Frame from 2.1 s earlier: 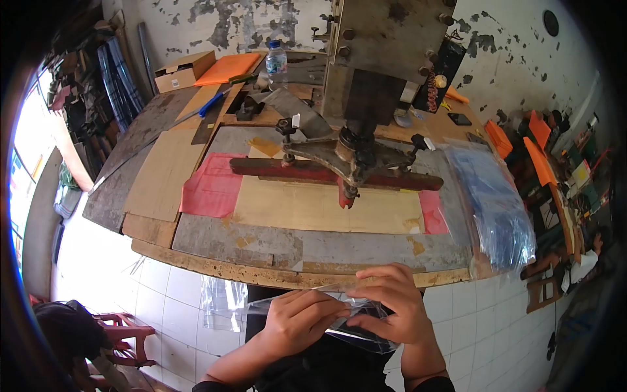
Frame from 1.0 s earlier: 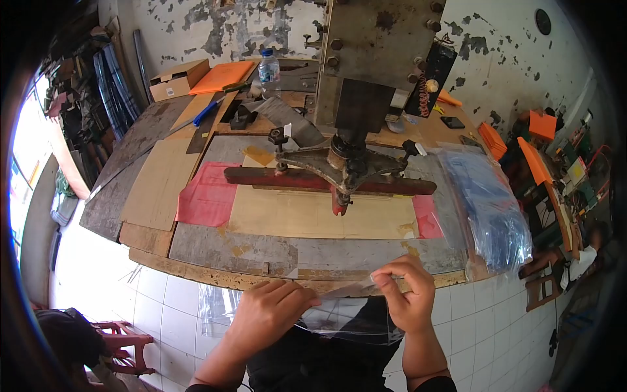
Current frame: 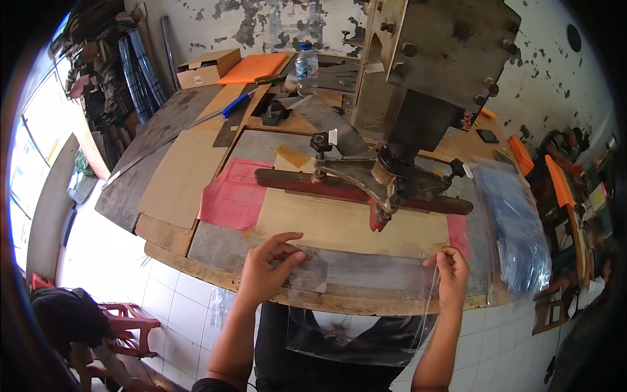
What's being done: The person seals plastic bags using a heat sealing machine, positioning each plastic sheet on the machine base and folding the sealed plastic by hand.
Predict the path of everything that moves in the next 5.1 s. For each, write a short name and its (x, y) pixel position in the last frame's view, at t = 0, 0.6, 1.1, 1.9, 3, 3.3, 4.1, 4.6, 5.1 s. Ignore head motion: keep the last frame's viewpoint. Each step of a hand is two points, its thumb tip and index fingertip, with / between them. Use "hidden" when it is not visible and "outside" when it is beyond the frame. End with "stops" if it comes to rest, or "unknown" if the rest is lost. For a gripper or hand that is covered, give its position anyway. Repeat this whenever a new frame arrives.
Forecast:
clear plastic bag: (361, 306) (358, 308) (371, 305) (366, 321) (355, 321) (351, 326) (364, 315) stops
left hand: (301, 255)/(299, 236) (302, 257)/(302, 248) (297, 262)/(303, 256) (272, 236)/(285, 220) (272, 242)/(264, 211) (280, 242)/(283, 223) (269, 238)/(273, 228) (265, 243)/(270, 233) (261, 242)/(267, 233)
right hand: (439, 251)/(436, 253) (439, 254)/(436, 254) (462, 268)/(464, 260) (456, 279)/(455, 260) (438, 285)/(440, 275) (430, 297)/(443, 286) (451, 264)/(453, 262) (457, 256)/(455, 252) (451, 266)/(449, 265)

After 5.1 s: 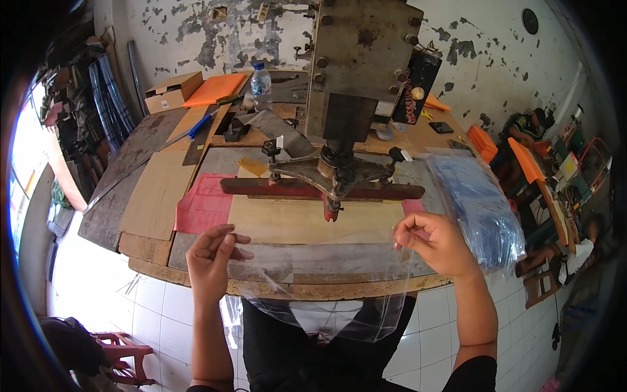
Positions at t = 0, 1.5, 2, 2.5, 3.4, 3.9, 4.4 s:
left hand: (228, 234)/(233, 228) (239, 229)/(248, 226) (246, 226)/(257, 223) (247, 227)/(259, 226) (250, 233)/(259, 235) (246, 288)/(250, 285) (240, 290)/(243, 285)
right hand: (396, 236)/(397, 237) (396, 224)/(394, 225) (400, 225)/(399, 225) (402, 227)/(402, 227) (391, 237)/(392, 236) (385, 286)/(389, 286) (388, 288)/(390, 289)

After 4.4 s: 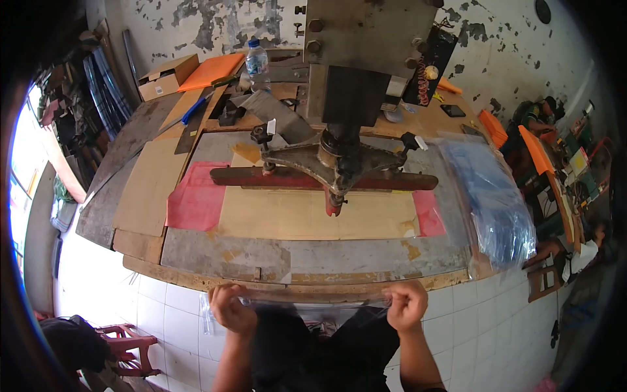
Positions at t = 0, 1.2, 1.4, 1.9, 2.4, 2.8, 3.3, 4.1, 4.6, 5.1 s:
clear plastic bag: (319, 304) (330, 269) (328, 268) (322, 264) (320, 261) (324, 257) (329, 255) (333, 250) (328, 249) (327, 249)
left hand: (232, 293)/(235, 289) (261, 209)/(263, 207) (261, 213)/(263, 209) (259, 216)/(258, 205) (257, 216)/(252, 212) (257, 217)/(254, 211) (261, 212)/(259, 208) (267, 206)/(264, 200) stops
right hand: (395, 294)/(396, 295) (383, 210)/(388, 208) (383, 210)/(386, 208) (386, 217)/(384, 209) (386, 216)/(383, 206) (386, 215)/(384, 207) (389, 211)/(387, 203) (392, 203)/(389, 195) stops

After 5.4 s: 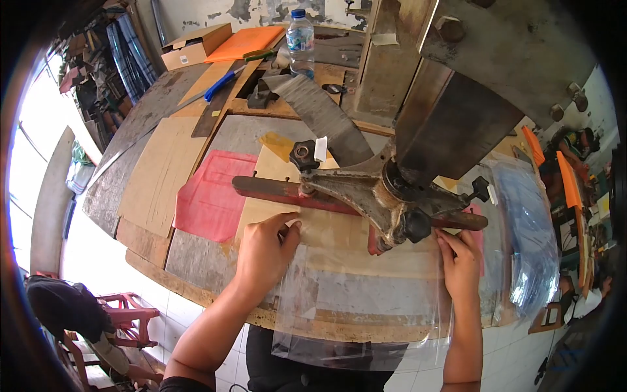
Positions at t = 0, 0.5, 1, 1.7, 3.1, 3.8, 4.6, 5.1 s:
left hand: (296, 226)/(296, 215) (295, 228)/(300, 218) (296, 227)/(301, 218) (296, 228)/(300, 219) (329, 389)/(361, 375) outside/(348, 372) (221, 273)/(220, 274) (220, 271)/(219, 273)
right hand: (443, 240)/(441, 230) (441, 241)/(441, 231) (442, 241)/(442, 231) (444, 241)/(442, 230) (358, 391)/outside (348, 381)/outside (491, 286)/(492, 285) (486, 291)/(486, 297)

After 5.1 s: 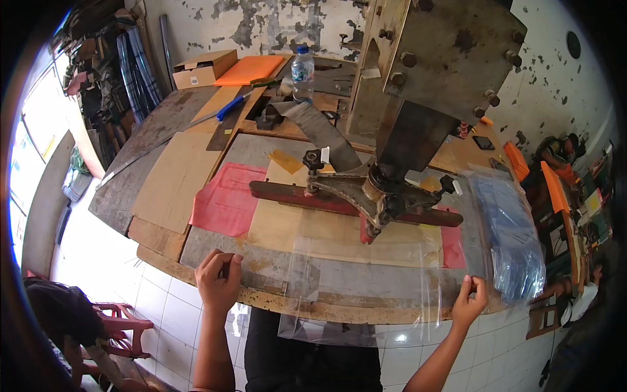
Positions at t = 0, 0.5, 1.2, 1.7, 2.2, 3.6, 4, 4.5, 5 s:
clear plastic bag: (362, 280) (362, 280) (362, 280) (362, 280) (362, 280) (362, 275) (360, 284) (368, 309) (349, 299)
left hand: (236, 257)/(235, 259) (235, 256)/(234, 259) (235, 256)/(234, 261) (235, 256)/(235, 260) (236, 255)/(235, 260) (304, 262)/(299, 234) (301, 261)/(298, 233) (301, 278)/(290, 261) (273, 257)/(273, 242)
right hand: (467, 277)/(468, 283) (471, 278)/(469, 285) (472, 278)/(470, 286) (472, 278)/(470, 285) (472, 279)/(470, 286) (426, 241)/(430, 239) (437, 243)/(436, 243) (459, 286)/(458, 283) (437, 272)/(436, 269)

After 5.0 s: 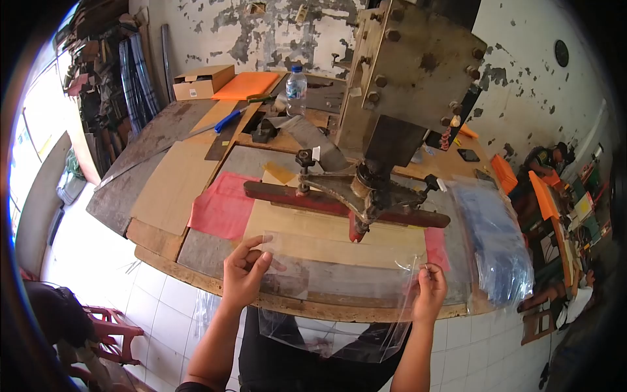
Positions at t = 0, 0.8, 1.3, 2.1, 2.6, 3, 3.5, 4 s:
clear plastic bag: (339, 298) (338, 294) (340, 293) (339, 293) (337, 296) (348, 303) (360, 322) (358, 327)
left hand: (268, 253)/(268, 241) (269, 253)/(268, 238) (269, 250)/(268, 236) (267, 249)/(266, 234) (269, 251)/(266, 235) (266, 263)/(266, 241) (257, 284)/(275, 253) (273, 286)/(268, 229)
right hand: (422, 269)/(421, 268) (425, 273)/(423, 271) (423, 277)/(423, 274) (419, 278)/(421, 273) (416, 280)/(422, 269) (438, 279)/(438, 270) (473, 279)/(479, 263) (471, 281)/(472, 275)

